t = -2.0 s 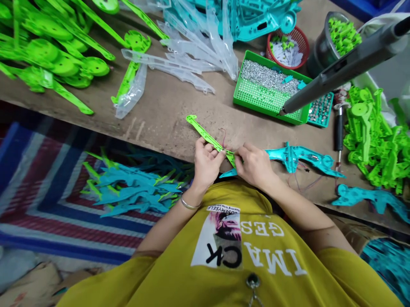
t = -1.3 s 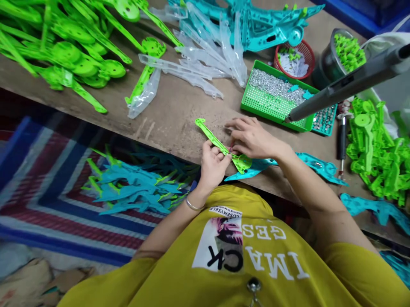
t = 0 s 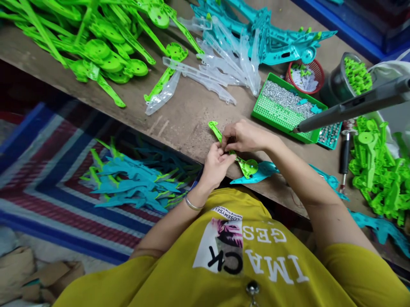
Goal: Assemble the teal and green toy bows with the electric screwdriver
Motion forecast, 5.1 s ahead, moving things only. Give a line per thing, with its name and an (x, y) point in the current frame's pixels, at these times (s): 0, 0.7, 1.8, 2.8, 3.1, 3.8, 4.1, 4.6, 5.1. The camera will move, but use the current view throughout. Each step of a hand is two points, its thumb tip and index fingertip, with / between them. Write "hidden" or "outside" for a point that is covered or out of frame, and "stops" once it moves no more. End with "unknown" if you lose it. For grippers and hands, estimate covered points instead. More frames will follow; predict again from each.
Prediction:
left hand: (238, 157)/(227, 145) (238, 158)/(225, 143) (238, 158)/(225, 143) (235, 156)/(226, 143) (234, 156)/(225, 142) (231, 146)/(223, 139) stops
right hand: (227, 148)/(222, 149) (237, 150)/(230, 146) (235, 150)/(234, 151) (236, 147)/(229, 145) (228, 144)/(222, 144) (229, 142)/(222, 144) (227, 141)/(219, 142) (226, 140)/(219, 138) (226, 138)/(219, 139)

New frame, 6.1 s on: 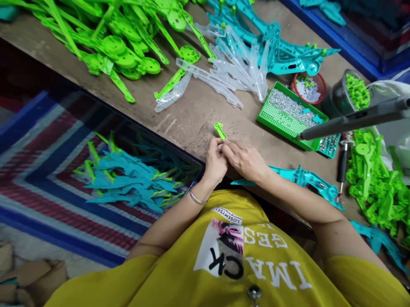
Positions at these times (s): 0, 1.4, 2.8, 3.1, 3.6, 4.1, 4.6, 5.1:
left hand: (232, 149)/(226, 143) (252, 179)/(252, 169) (235, 168)/(241, 166) (234, 169)/(242, 164) (232, 167)/(242, 165) (233, 168)/(241, 164) (232, 169)/(243, 165) (242, 175)/(250, 164)
right hand: (227, 152)/(222, 152) (264, 171)/(261, 172) (249, 165)/(246, 165) (250, 164)/(248, 165) (250, 165)/(248, 165) (249, 166)/(247, 168) (254, 174)/(248, 173) (258, 168)/(253, 170)

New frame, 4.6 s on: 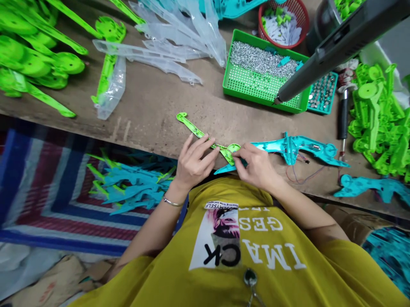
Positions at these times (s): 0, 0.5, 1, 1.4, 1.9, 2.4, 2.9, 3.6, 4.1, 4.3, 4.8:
green bow limb half, hollow side up: (206, 139) (206, 139) (208, 139) (211, 135) stops
translucent curved plastic blade: (113, 91) (113, 91) (113, 91) (113, 91) (113, 91) (113, 91) (113, 91) (113, 91) (113, 91) (113, 91) (98, 90)
left hand: (212, 158)/(223, 151) (221, 163)/(226, 149) (235, 168)/(238, 151) (234, 166)/(241, 149) (246, 161)/(248, 146) (246, 161)/(248, 146) (245, 161)/(249, 148) (245, 161)/(249, 147) (245, 162)/(249, 148) (238, 147)/(240, 134) (118, 80)/(116, 75)
right hand: (235, 158)/(231, 158) (240, 150)/(237, 153) (242, 148)/(239, 149) (249, 145)/(247, 147) (255, 144)/(248, 140) (257, 145)/(251, 143) (259, 146)/(254, 148) (274, 145)/(267, 144) (274, 148)/(267, 149) stops

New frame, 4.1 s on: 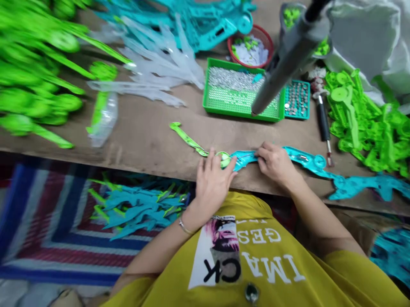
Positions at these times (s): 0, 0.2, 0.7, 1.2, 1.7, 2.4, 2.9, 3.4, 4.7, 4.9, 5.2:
translucent curved plastic blade: (106, 120) (106, 120) (94, 123) (165, 148) (194, 153) (189, 150) (193, 151) stops
left hand: (234, 173)/(236, 159) (223, 160)/(224, 147) (111, 112)/(110, 107) (171, 148)/(157, 129) (195, 154)/(179, 132) (192, 147)/(170, 125) (191, 148)/(172, 124) (196, 148)/(179, 124) (207, 167)/(207, 154) stops
right hand: (261, 157)/(255, 158) (260, 157)/(255, 158) (261, 157)/(256, 157) (261, 157)/(256, 156) (261, 157)/(256, 156) (261, 156)/(256, 156) (260, 156)/(256, 156) (260, 156)/(256, 156) (220, 157)/(218, 158) stops

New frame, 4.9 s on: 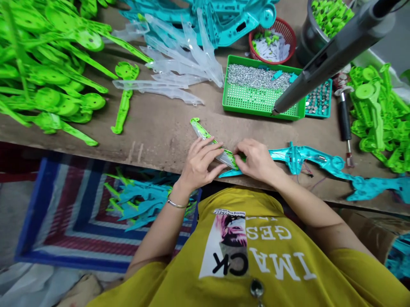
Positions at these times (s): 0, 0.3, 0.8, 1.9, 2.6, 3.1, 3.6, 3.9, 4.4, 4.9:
green bow limb cover half: hidden hidden hidden hidden outside (200, 122) (246, 125) (223, 142) (213, 141) (215, 142)
left hand: (225, 166)/(225, 153) (226, 166)/(226, 152) (214, 156)/(214, 141) outside (130, 50)/(116, 24) (191, 165)/(177, 161) (234, 183)/(245, 183) (185, 138)/(177, 125) (186, 120)/(183, 110) (198, 121)/(187, 109)
right hand: (237, 156)/(234, 156) (237, 155)/(233, 156) (235, 158)/(230, 160) (236, 159)/(226, 160) (237, 159)/(231, 160) (241, 150)/(233, 148) (249, 139)/(240, 124) (234, 153)/(228, 141) (218, 151)/(216, 147) (215, 149)/(216, 147)

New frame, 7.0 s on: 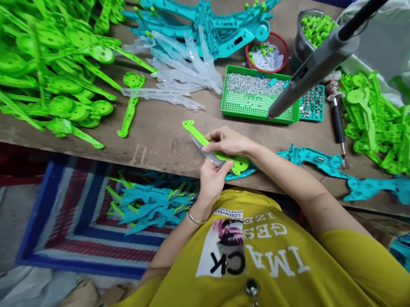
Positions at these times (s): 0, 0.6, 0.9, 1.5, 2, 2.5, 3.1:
left hand: (235, 160)/(225, 155) (235, 160)/(225, 156) (235, 160)/(225, 156) (231, 161)/(224, 156) (239, 171)/(223, 155) (219, 145)/(212, 140) (200, 125)/(200, 127)
right hand: (200, 151)/(204, 151) (236, 167)/(233, 162) (237, 168)/(233, 163) (235, 166)/(233, 162) stops

